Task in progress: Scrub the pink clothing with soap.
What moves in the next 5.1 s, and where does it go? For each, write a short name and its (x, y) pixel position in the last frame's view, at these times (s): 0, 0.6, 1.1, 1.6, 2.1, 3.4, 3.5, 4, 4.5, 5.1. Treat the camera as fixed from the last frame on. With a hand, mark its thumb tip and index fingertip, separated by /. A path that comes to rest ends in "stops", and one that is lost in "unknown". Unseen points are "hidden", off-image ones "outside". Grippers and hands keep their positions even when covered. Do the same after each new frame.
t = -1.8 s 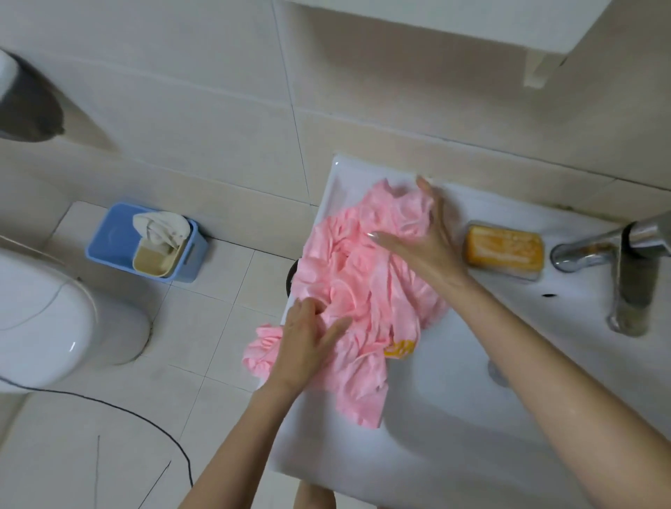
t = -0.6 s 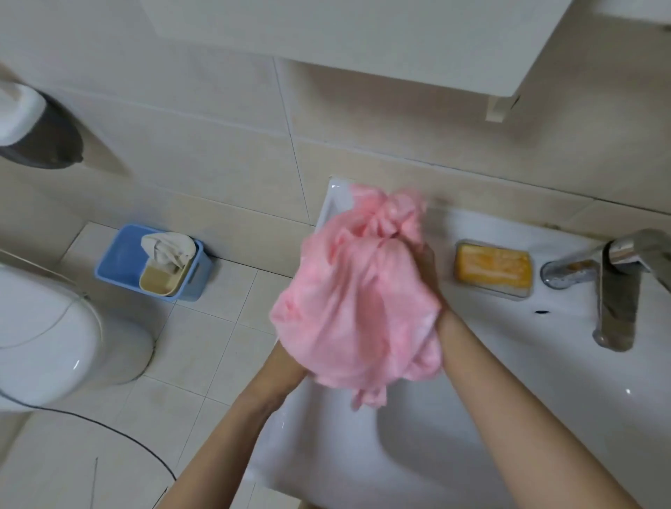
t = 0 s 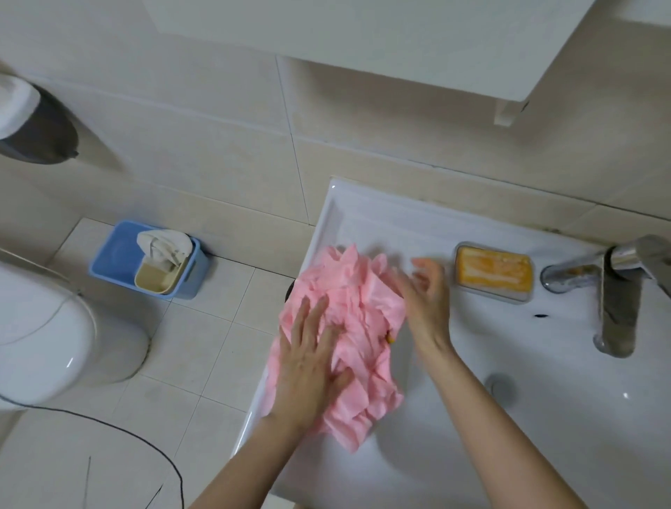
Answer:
pink clothing: (344, 341) (335, 348) (346, 334) (341, 328) (334, 342) (341, 358) (350, 335) (350, 331) (346, 354) (354, 334)
left hand: (350, 375)/(341, 329) (360, 388)/(334, 328) (337, 370)/(350, 337) (338, 337)/(337, 298) (369, 396)/(318, 329) (332, 363)/(333, 356) (332, 395)/(326, 346) (329, 388)/(314, 343) (330, 366)/(322, 345) (345, 367)/(329, 330)
right hand: (392, 271)/(407, 260) (392, 296)/(401, 295) (395, 349)/(397, 351) (301, 385)/(291, 360) (318, 279)/(345, 254) (320, 324)/(321, 325) (339, 253)/(340, 259) (341, 247)/(347, 252) (315, 305)/(319, 308) (328, 248)/(330, 250)

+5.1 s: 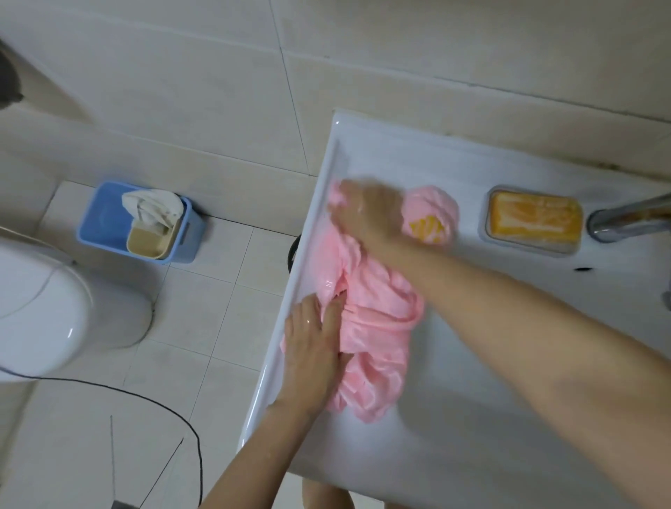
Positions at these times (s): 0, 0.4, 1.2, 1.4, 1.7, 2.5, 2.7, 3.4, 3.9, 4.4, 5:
pink clothing: (369, 299) (367, 298) (366, 268) (362, 270) (365, 273) (359, 295) (359, 320) (362, 289) (362, 316) (364, 317) (371, 290)
left hand: (361, 336)/(340, 296) (363, 334)/(340, 300) (400, 359)/(384, 302) (393, 342)/(368, 294) (331, 325)/(321, 300) (357, 331)/(342, 295) (352, 332)/(344, 315) (360, 327)/(340, 305) (350, 336)/(343, 313) (349, 338)/(347, 312) (352, 332)/(341, 315)
right hand: (334, 201)/(336, 203) (335, 201)/(341, 216) (430, 246)/(407, 160) (435, 245)/(385, 220) (405, 205)/(386, 194) (354, 206)/(363, 191) (321, 270)/(347, 266) (347, 187)/(360, 151) (325, 258)/(352, 240) (351, 326)/(343, 289) (361, 185)/(365, 173)

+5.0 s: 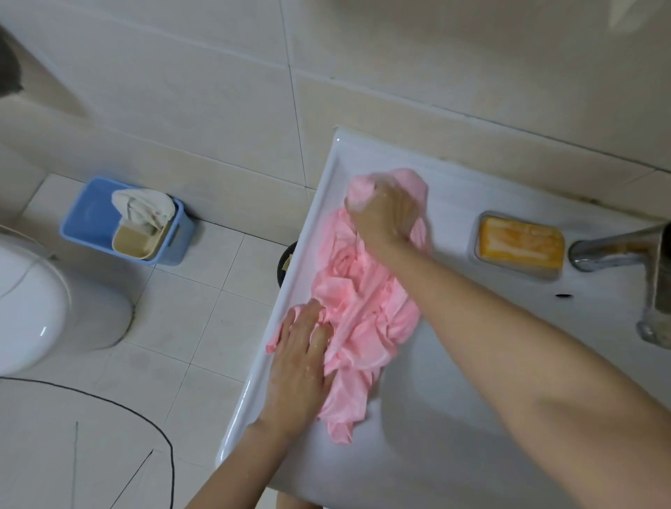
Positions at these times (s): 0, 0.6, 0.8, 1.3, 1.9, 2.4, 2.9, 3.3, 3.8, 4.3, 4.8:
pink clothing: (362, 304) (360, 316) (359, 308) (359, 270) (348, 272) (335, 280) (341, 282) (345, 287) (350, 300) (344, 312) (347, 327)
left hand: (341, 345)/(330, 327) (334, 352)/(332, 331) (347, 347)/(337, 324) (417, 368)/(373, 290) (305, 284)/(289, 255) (375, 353)/(312, 293) (354, 328)/(328, 293) (353, 341)/(324, 292) (353, 346)/(325, 300) (358, 345)/(322, 296) (357, 344)/(337, 306)
right hand: (357, 200)/(363, 189) (330, 296)/(351, 275) (360, 237)/(365, 241) (458, 258)/(393, 231) (355, 217)/(357, 202) (323, 220)/(363, 166) (341, 206)/(352, 181) (346, 205)/(358, 168) (348, 220)/(358, 201) (358, 265)/(349, 225) (336, 342)/(350, 295)

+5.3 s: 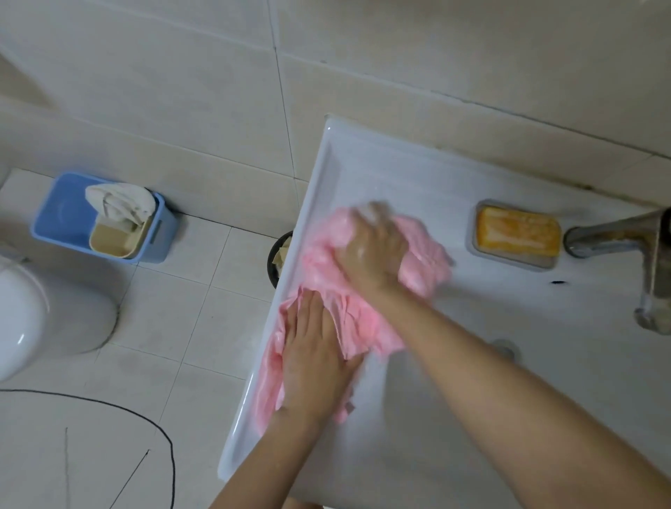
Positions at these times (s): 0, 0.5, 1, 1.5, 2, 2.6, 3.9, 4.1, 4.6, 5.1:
pink clothing: (351, 304) (352, 281) (349, 265) (351, 257) (351, 261) (339, 257) (351, 262) (354, 263) (338, 290) (342, 314)
orange soap bar: (518, 233) (518, 233) (518, 233) (518, 233) (518, 233) (374, 284) (523, 230) (524, 237) stops
left hand: (367, 343)/(331, 304) (353, 338)/(314, 301) (357, 330)/(327, 295) (338, 347)/(342, 298) (342, 349)/(343, 299) (344, 345)/(348, 313) (344, 352)/(340, 303) (342, 349)/(348, 303) (355, 348)/(327, 292) (359, 373)/(330, 315)
right hand: (335, 252)/(340, 237) (353, 202)/(353, 179) (338, 165)/(334, 160) (496, 218)/(490, 173) (505, 256)/(513, 211) (371, 314)/(362, 249) (522, 253)/(519, 197) (449, 233)/(473, 193) (342, 205)/(338, 185) (320, 287)/(330, 280)

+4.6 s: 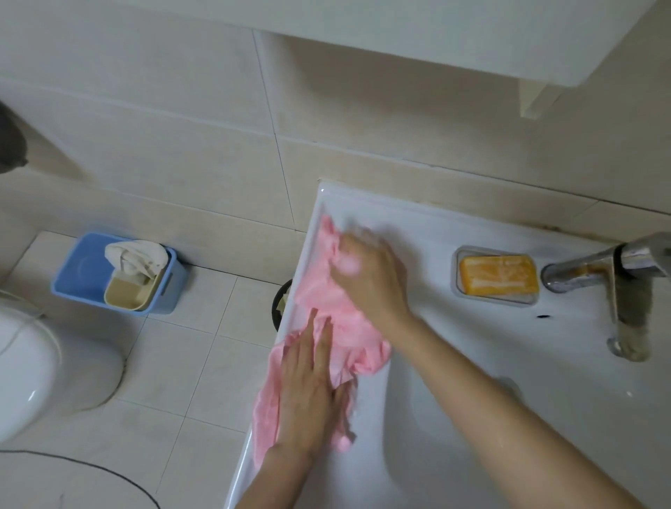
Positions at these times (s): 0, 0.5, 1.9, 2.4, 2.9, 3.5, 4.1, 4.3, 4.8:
pink clothing: (333, 331) (338, 354) (359, 302) (387, 339) (361, 322) (338, 348) (341, 354) (334, 367) (334, 373)
left hand: (353, 388)/(325, 334) (358, 413)/(329, 356) unknown
right hand: (334, 255)/(329, 238) (316, 328)/(325, 322) (357, 320)/(348, 323) (385, 314)/(368, 298) (389, 225)/(374, 224) (322, 289)/(370, 259) (298, 303)/(307, 281) (339, 330)/(342, 297) (333, 360)/(337, 318)

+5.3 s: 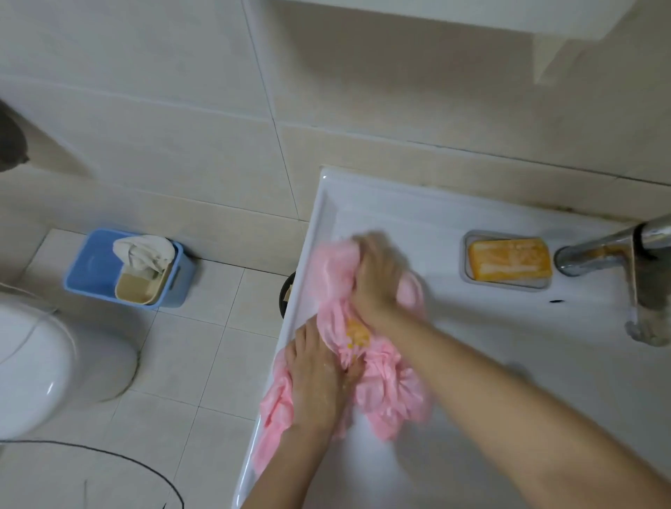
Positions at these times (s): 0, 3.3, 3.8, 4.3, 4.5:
pink clothing: (348, 352) hidden (343, 384) (356, 371) (361, 353)

